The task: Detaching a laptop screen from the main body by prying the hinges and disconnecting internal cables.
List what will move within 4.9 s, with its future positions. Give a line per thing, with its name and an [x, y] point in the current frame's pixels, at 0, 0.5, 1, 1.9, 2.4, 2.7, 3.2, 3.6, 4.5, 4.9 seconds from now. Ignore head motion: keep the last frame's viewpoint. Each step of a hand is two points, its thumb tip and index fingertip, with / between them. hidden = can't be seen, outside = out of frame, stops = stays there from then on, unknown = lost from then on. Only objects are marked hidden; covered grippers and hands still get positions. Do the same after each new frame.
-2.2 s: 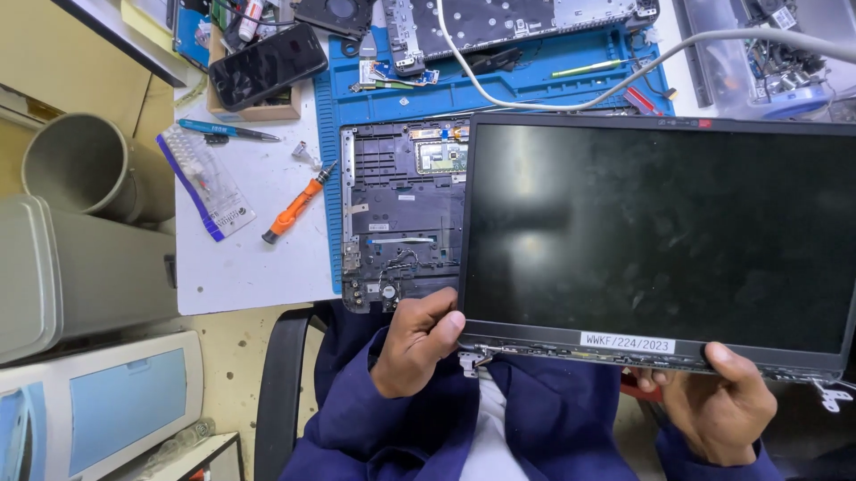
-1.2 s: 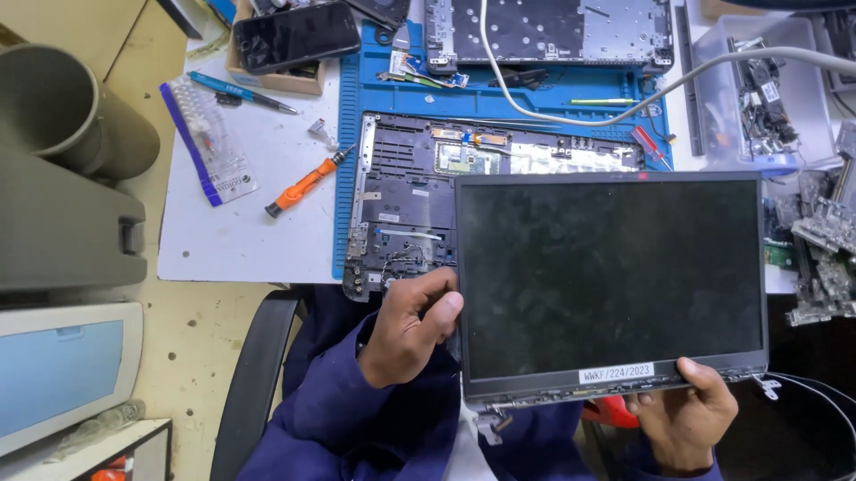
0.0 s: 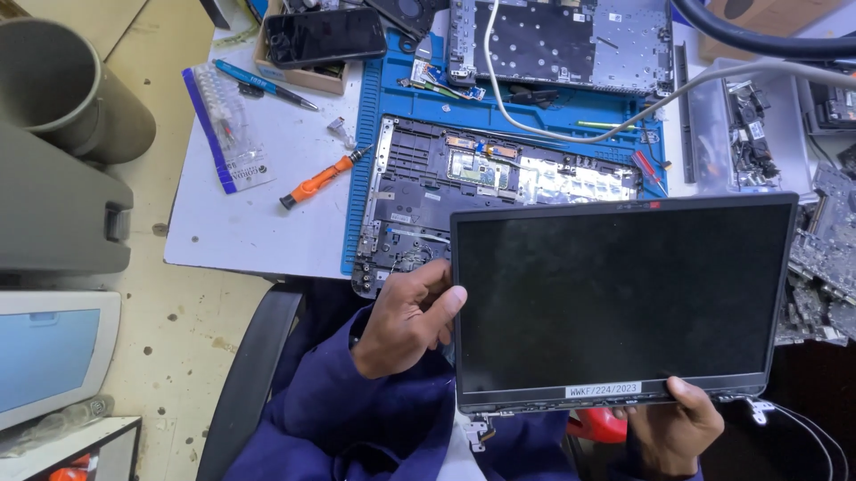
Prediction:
laptop screen assembly with white label: [617, 303] [602, 315] [575, 307] [554, 331] [555, 331] [564, 322] [598, 322] [552, 344] [601, 388] [603, 390]
left hand: [464, 291]/[454, 308] [434, 256]/[454, 261] [492, 276]/[499, 219] [550, 243]/[543, 246] [566, 252]/[559, 252] [589, 249]/[586, 244] [571, 256]/[563, 261] [443, 357]/[454, 315] [561, 382]/[556, 367] [578, 392]/[567, 374]
right hand: [676, 380]/[635, 393] [668, 380]/[664, 381] [637, 379]/[626, 387] [598, 380]/[591, 386] [600, 383]/[593, 389] [594, 384]/[592, 393] [643, 389]/[656, 353] [621, 375]/[640, 360] [693, 447]/[719, 403] [691, 431]/[671, 401]

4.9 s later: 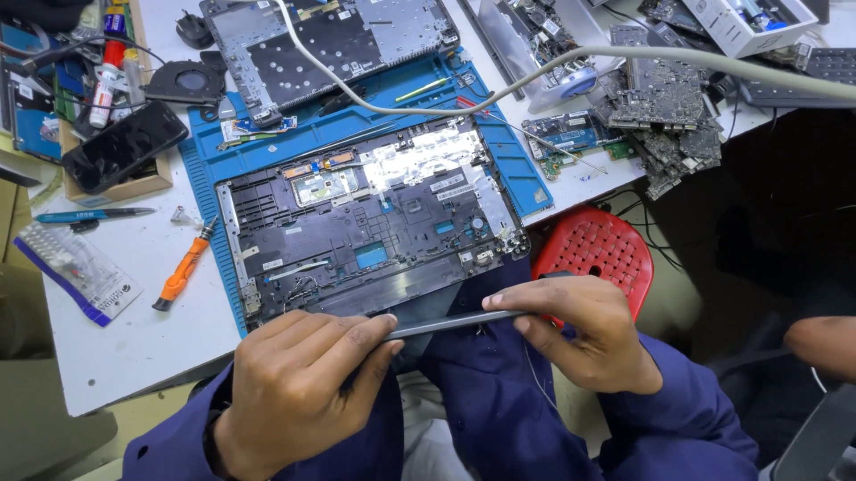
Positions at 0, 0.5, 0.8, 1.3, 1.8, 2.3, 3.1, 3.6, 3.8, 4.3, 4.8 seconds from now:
laptop screen assembly with white label: [428, 329] [411, 344] [416, 347] [414, 315] [425, 305] [435, 304] [458, 308] [489, 289] [506, 283] [441, 272] [421, 229]
left hand: [400, 343]/[392, 331] [485, 331]/[474, 325] [482, 330]/[476, 337] [337, 327]/[332, 311] [375, 325]/[371, 297] [372, 326]/[373, 317] [423, 357]/[428, 286] [396, 316]/[392, 302] [356, 322]/[355, 309] [282, 288]/[293, 253] [267, 266]/[284, 246]
right hand: [517, 323]/[497, 306] [501, 339]/[489, 318] [502, 337]/[490, 319] [531, 300]/[515, 282] [512, 280]/[488, 287] [513, 333]/[502, 269] [481, 297]/[484, 280] [639, 254]/[631, 217] [711, 199]/[684, 190] [637, 150]/[617, 163] [574, 109]/[566, 118]

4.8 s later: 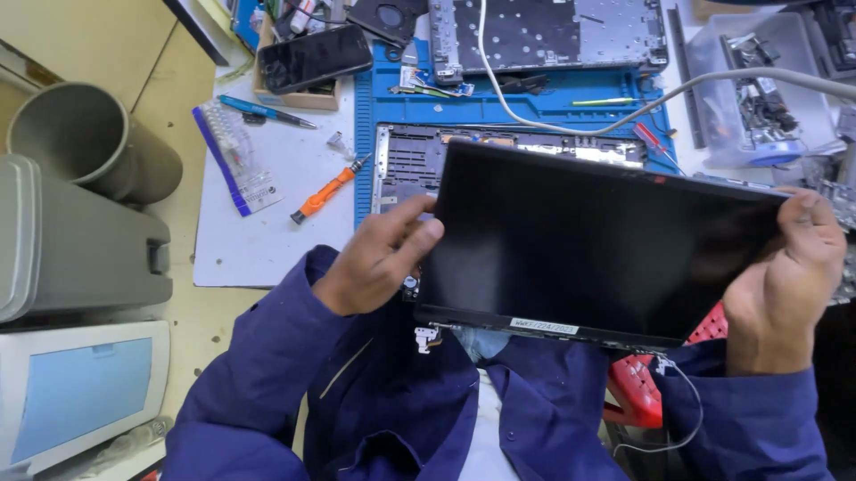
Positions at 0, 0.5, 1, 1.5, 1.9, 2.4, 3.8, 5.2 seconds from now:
laptop screen assembly with white label: [582, 247] [500, 221] [501, 221] [506, 216] [511, 217] [511, 217] [517, 192] [520, 193]
left hand: [436, 228]/[446, 212] [379, 189]/[388, 184] [385, 218]/[372, 164] [393, 216]/[368, 153] [460, 326]/[457, 270] outside [599, 281]/[602, 275] [606, 284]/[610, 285]
right hand: [800, 188]/[783, 194] [662, 227]/[676, 175] [639, 225]/[638, 189] [628, 228]/[621, 197] [725, 299]/[718, 284] [628, 384]/[597, 360] [656, 304]/[619, 281] [625, 302]/[623, 301]

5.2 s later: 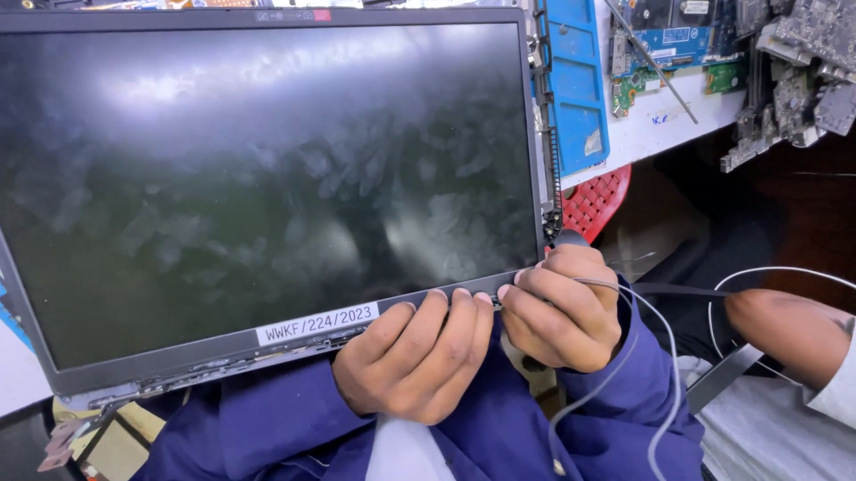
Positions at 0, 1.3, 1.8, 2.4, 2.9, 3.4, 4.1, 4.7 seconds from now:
laptop screen assembly with white label: [274, 194] [287, 176] [280, 175] [273, 182] [277, 180] [286, 193] [296, 253] [296, 285]
left hand: [476, 330]/[485, 302] [465, 304]/[477, 285] [464, 293]/[469, 289] [463, 306]/[473, 288] [474, 310]/[483, 286] [490, 315]/[497, 291] outside [228, 450]/[44, 393]
right hand: [512, 295]/[508, 289] [499, 305]/[515, 281] [515, 276]/[521, 261] [526, 297]/[515, 285] [498, 327]/[482, 315] [531, 363]/[542, 364] [556, 286]/[564, 254] [540, 330]/[543, 310]

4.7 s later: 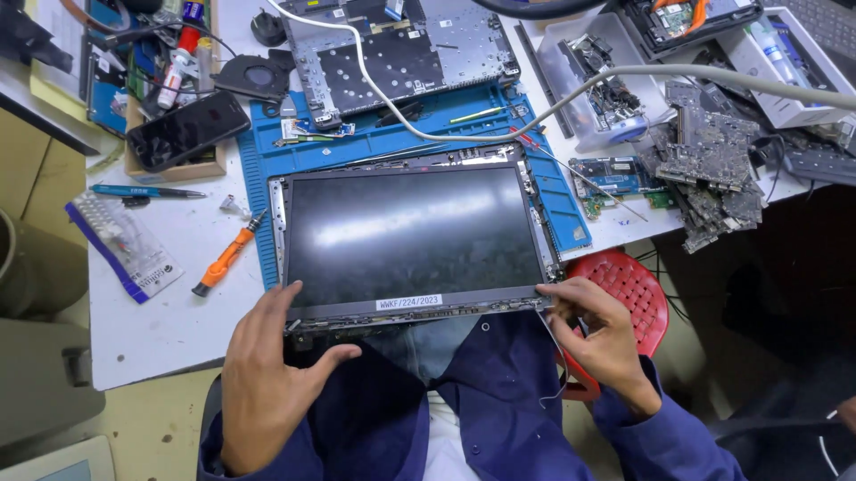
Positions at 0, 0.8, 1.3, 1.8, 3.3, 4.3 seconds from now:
laptop screen assembly with white label: [409, 243] [474, 400] [469, 341] [489, 371] [436, 323] [414, 318]
left hand: [356, 348]/[300, 283] [284, 415]/[244, 408] [340, 392]/[319, 391] unknown
right hand: [546, 314]/[538, 285] [673, 388]/[666, 342] [627, 314]/[618, 294] [705, 368]/[692, 338] [559, 311]/[556, 319] [541, 296]/[548, 285]

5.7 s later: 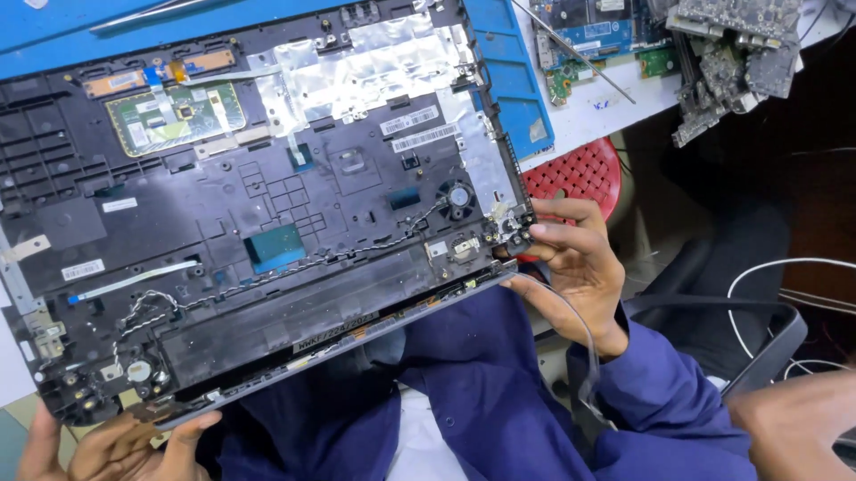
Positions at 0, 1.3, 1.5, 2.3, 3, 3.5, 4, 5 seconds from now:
laptop screen assembly with white label: [334, 341] [374, 353] [356, 351] [340, 349] [341, 355] [338, 360] [344, 356] [304, 425]
right hand: [510, 280]/[539, 231] [521, 304]/[531, 203] [519, 302]/[530, 201] [513, 288]/[526, 218] [516, 297]/[518, 219] [514, 303]/[524, 230] [515, 296]/[534, 238] outside

